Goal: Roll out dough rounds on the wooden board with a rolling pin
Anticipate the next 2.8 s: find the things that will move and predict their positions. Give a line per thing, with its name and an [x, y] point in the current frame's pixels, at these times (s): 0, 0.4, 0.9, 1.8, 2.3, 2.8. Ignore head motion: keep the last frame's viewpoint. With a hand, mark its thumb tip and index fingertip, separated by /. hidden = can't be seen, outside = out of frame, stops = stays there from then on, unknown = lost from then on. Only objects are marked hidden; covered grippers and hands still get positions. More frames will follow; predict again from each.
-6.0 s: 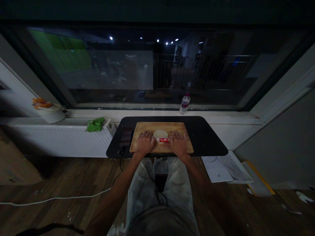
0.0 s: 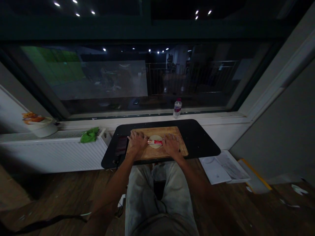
left hand: [147, 138]/[143, 133] [148, 135]/[145, 132] [148, 131]/[145, 131] [149, 138]/[146, 136] [151, 143]/[146, 138] [155, 147]/[148, 143]
right hand: [163, 139]/[164, 135] [163, 136]/[164, 132] [162, 132]/[163, 128] [161, 131]/[163, 127] [160, 133]/[163, 127] [158, 134]/[162, 128]

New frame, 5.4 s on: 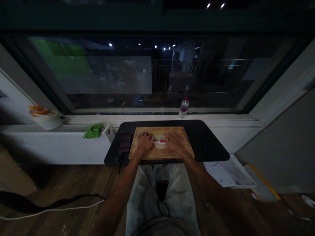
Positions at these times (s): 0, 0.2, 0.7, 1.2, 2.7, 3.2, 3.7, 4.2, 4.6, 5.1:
left hand: [152, 137]/[152, 137] [152, 138]/[152, 139] [151, 138]/[151, 139] [151, 138]/[151, 139] [148, 140]/[150, 140] [148, 139]/[149, 140] [148, 136]/[149, 136] [149, 138]/[148, 139] [151, 141]/[149, 143] [151, 143]/[149, 145]

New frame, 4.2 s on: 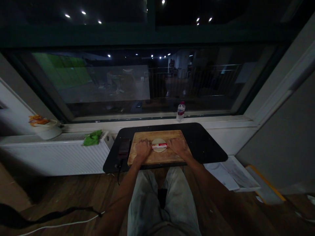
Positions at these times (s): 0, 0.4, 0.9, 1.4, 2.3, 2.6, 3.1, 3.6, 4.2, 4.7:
right hand: [170, 142]/[170, 143] [170, 143]/[170, 145] [170, 145]/[171, 146] [168, 144]/[168, 143] [169, 142]/[168, 142] [169, 143]/[168, 143] [169, 143]/[169, 144] [168, 143]/[170, 145] [167, 137]/[169, 141] [167, 136]/[168, 138]

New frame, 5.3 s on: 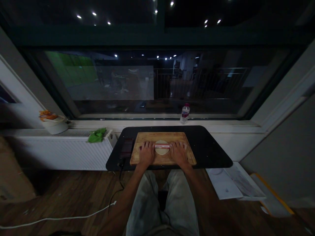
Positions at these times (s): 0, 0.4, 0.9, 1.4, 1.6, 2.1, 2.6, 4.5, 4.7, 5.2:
left hand: [153, 145]/[153, 144] [154, 152]/[152, 144] [155, 143]/[153, 138] [155, 135]/[153, 131] [155, 135]/[153, 132] [155, 138]/[155, 139] [154, 142]/[154, 143] [156, 137]/[154, 135] unknown
right hand: [171, 145]/[171, 144] [171, 149]/[170, 144] [170, 142]/[170, 139] [168, 135]/[169, 131] [169, 135]/[169, 131] [169, 138]/[170, 137] [170, 144]/[170, 140] [163, 137]/[168, 129] [163, 139]/[167, 131] [164, 141]/[168, 135]

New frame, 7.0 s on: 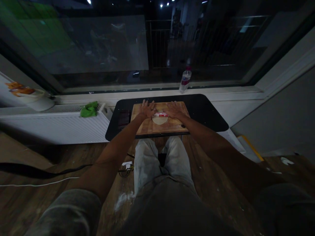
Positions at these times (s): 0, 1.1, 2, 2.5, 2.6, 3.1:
left hand: [156, 109]/[153, 102] [156, 107]/[151, 99] [156, 110]/[149, 103] [156, 111]/[152, 106] [155, 110]/[152, 107] [152, 107]/[150, 109]

